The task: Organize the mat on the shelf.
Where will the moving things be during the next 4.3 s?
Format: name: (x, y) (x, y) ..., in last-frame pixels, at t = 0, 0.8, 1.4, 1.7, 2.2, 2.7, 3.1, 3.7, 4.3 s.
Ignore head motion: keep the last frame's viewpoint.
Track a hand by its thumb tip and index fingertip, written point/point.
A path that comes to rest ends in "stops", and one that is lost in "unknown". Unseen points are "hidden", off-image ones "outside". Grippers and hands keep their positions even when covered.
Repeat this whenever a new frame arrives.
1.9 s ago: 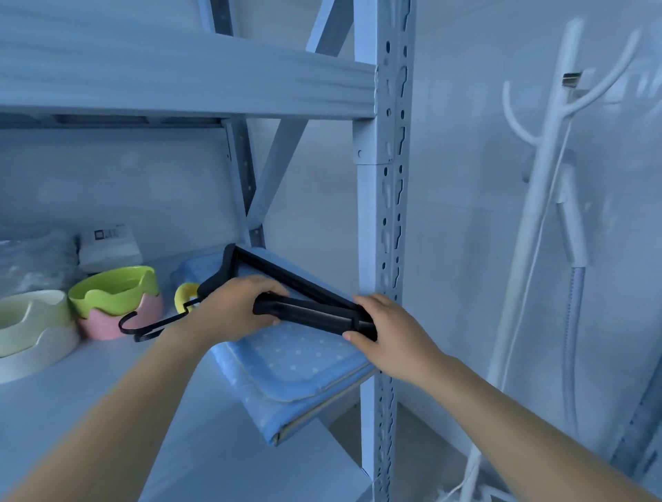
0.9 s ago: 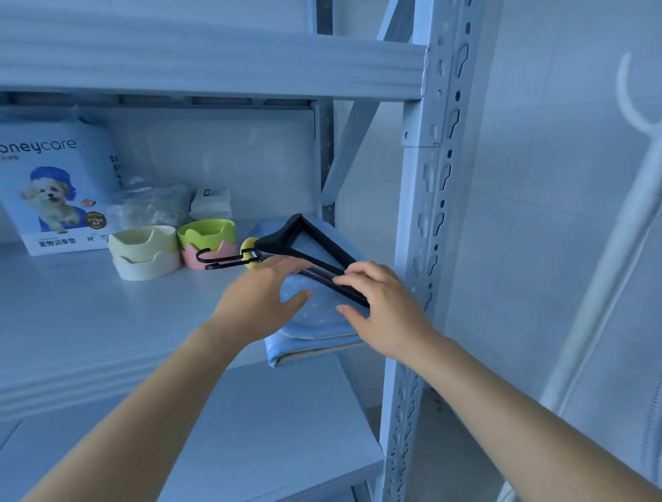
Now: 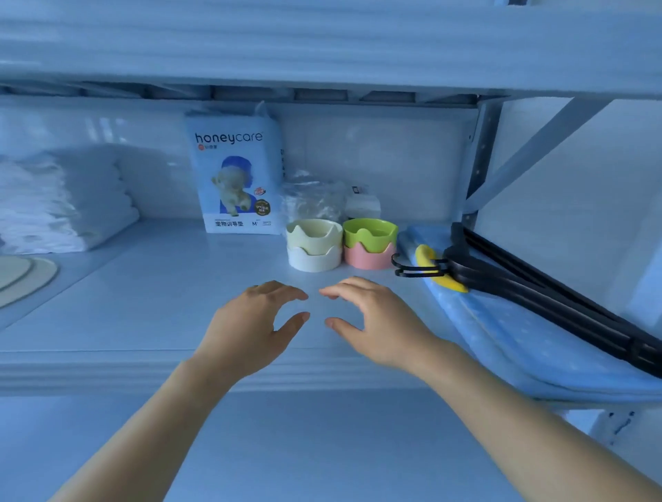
cream oval mats: (19, 277) (19, 277) (19, 277) outside outside outside outside outside outside
left hand: (307, 311)/(308, 296) outside outside outside outside/(4, 276) outside/(5, 274) outside/(7, 274) outside/(2, 271) outside
right hand: (324, 315)/(316, 288) outside outside outside (19, 281)/(25, 271) (22, 281)/(42, 263) (26, 282)/(32, 259) (16, 266)/outside outside

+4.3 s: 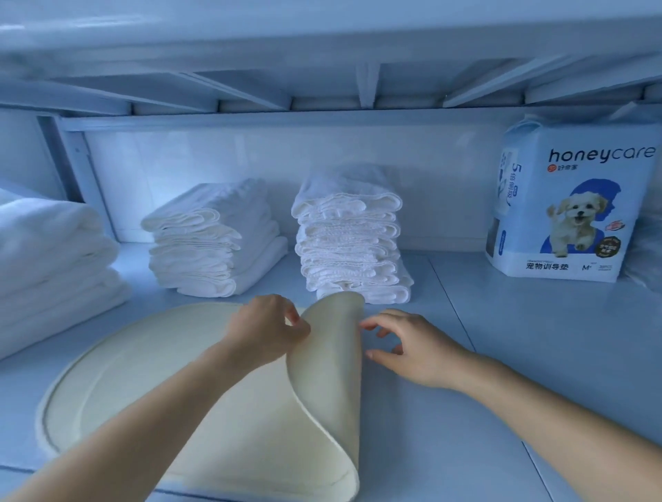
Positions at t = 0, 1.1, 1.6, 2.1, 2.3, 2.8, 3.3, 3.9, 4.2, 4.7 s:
cream oval mats: (238, 398) (194, 380) (195, 390) (182, 383) (169, 382) (176, 381) (186, 375) (171, 377) stops
left hand: (304, 322)/(297, 328) (127, 330)/(115, 345) (175, 363)/(199, 343) (154, 399)/(187, 378) (141, 424)/(181, 390) (172, 479)/(211, 408) (134, 418)/(191, 399) (50, 434)/(141, 395) (65, 429)/(140, 396) (140, 384)/(166, 359)
right hand: (364, 350)/(354, 323) (214, 342)/(211, 333) (232, 354)/(227, 341) (228, 350)/(224, 347) (205, 376)/(209, 364) (214, 457)/(216, 392) (198, 454)/(212, 385) (185, 402)/(193, 392) (185, 396)/(188, 395) (200, 353)/(206, 356)

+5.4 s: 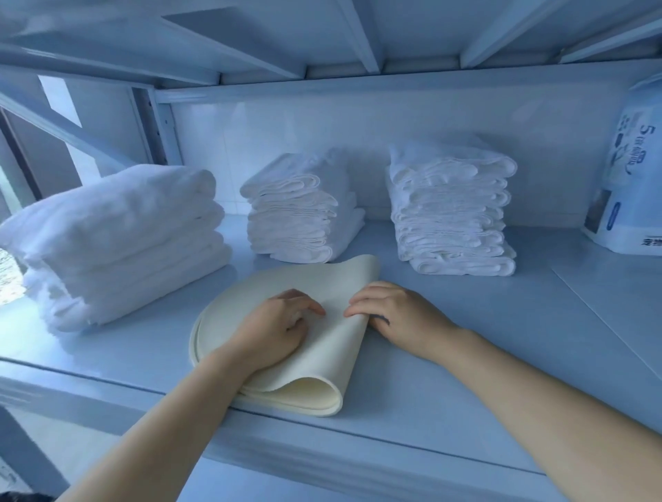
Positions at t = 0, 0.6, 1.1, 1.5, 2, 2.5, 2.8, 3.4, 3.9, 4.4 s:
cream oval mats: (295, 331) (374, 347) (446, 359) (440, 367) (445, 368) (467, 370) (599, 380) outside outside outside
left hand: (300, 320)/(326, 312) (397, 313)/(425, 318) (490, 319)/(500, 315) (491, 310)/(518, 290) (495, 313)/(519, 300) (527, 301)/(533, 289) (644, 284)/(638, 273) outside outside outside
right hand: (370, 313)/(347, 314) (468, 315)/(444, 320) (558, 320)/(527, 308) (548, 313)/(544, 324) (521, 327)/(542, 325) (552, 336)/(563, 312) outside outside outside outside

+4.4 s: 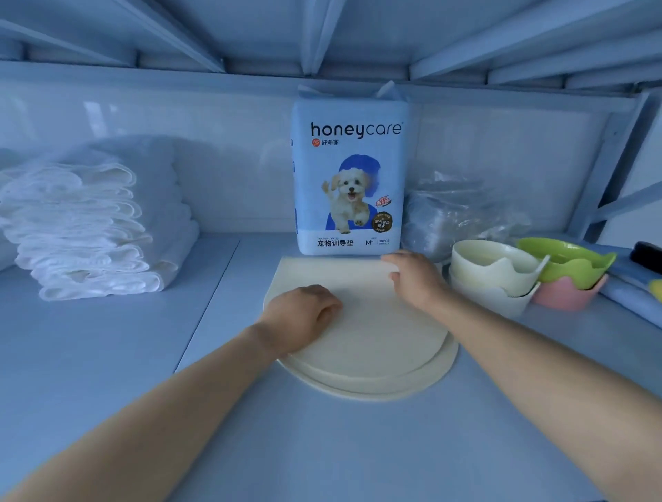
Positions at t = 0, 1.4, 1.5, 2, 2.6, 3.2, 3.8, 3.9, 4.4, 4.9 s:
cream oval mats: (359, 321) (373, 318) (373, 318) (374, 309) (386, 318) (376, 325) (367, 328) (367, 329) (362, 304) (354, 297)
left hand: (332, 304)/(344, 301) (369, 380)/(363, 353) (380, 385)/(365, 352) (345, 378)/(373, 353) (383, 381)/(379, 354) (348, 295)/(354, 288) (339, 281)/(333, 254) (340, 282)/(333, 256) (334, 248)/(336, 234) (330, 280)/(335, 275)
right hand: (395, 273)/(385, 259) (422, 374)/(387, 358) (425, 370)/(391, 354) (432, 348)/(418, 353) (431, 389)/(408, 356) (392, 281)/(375, 276) (366, 287)/(369, 260) (367, 286)/(371, 260) (373, 245)/(370, 234) (366, 267)/(360, 249)

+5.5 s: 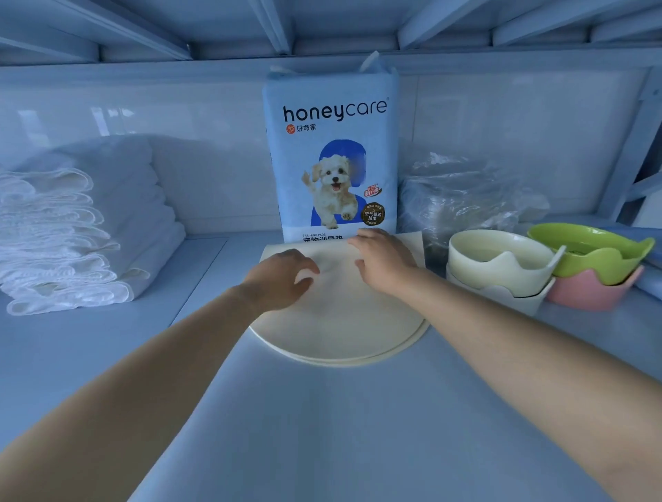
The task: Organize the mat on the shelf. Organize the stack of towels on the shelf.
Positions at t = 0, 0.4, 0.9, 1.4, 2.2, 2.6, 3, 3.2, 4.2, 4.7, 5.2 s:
cream oval mats: (339, 300) (337, 303) (328, 299) (329, 297) (338, 295) (338, 293) (343, 296) (344, 297) (345, 283) (330, 299) (239, 332)
left hand: (309, 275)/(319, 268) (306, 263)/(320, 239) (296, 243)/(301, 232) (305, 278)/(323, 273) (333, 336)/(333, 305) (334, 340)/(331, 302) (318, 363)/(324, 329) (321, 355)/(329, 331) (291, 313)/(308, 307) (261, 358)/(275, 331) outside
right hand: (358, 256)/(352, 242) (362, 259)/(361, 246) (358, 245)/(345, 231) (360, 270)/(351, 262) (351, 318)/(347, 301) (349, 319)/(344, 301) (371, 358)/(350, 320) (366, 349)/(349, 319) (379, 321)/(356, 325) (306, 356)/(304, 340) outside

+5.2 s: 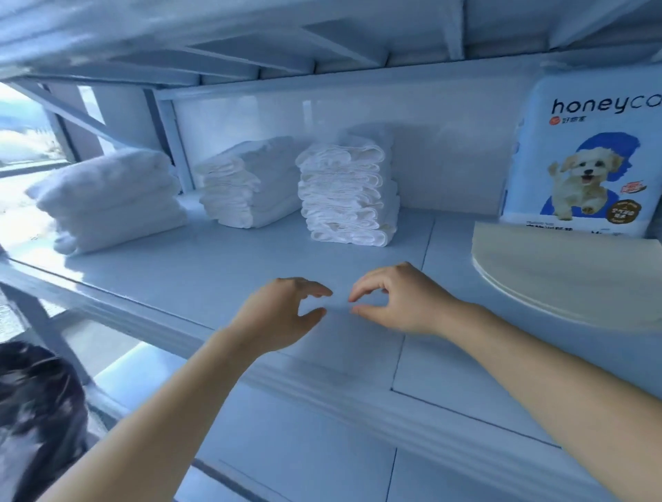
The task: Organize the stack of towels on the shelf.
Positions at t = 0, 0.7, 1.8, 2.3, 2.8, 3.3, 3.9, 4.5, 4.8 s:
stack of thick white towels: (109, 200) (109, 200) (109, 200) (103, 194) (101, 193) (77, 198) (73, 195) (64, 198) (59, 198)
left hand: (324, 307)/(332, 292) (152, 300)/(161, 292) (91, 248)/(100, 242) (84, 247)/(100, 226) (73, 245)/(90, 226) (53, 252)/(75, 236) (46, 236)/(76, 230) (43, 238)/(68, 239) (36, 251)/(66, 233)
right hand: (350, 308)/(348, 303) (179, 300)/(180, 294) (150, 239)/(145, 231) (152, 228)/(137, 210) (153, 227)/(135, 208) (138, 231)/(115, 213) (140, 228)/(122, 208) (133, 233)/(110, 208) (127, 235)/(106, 209)

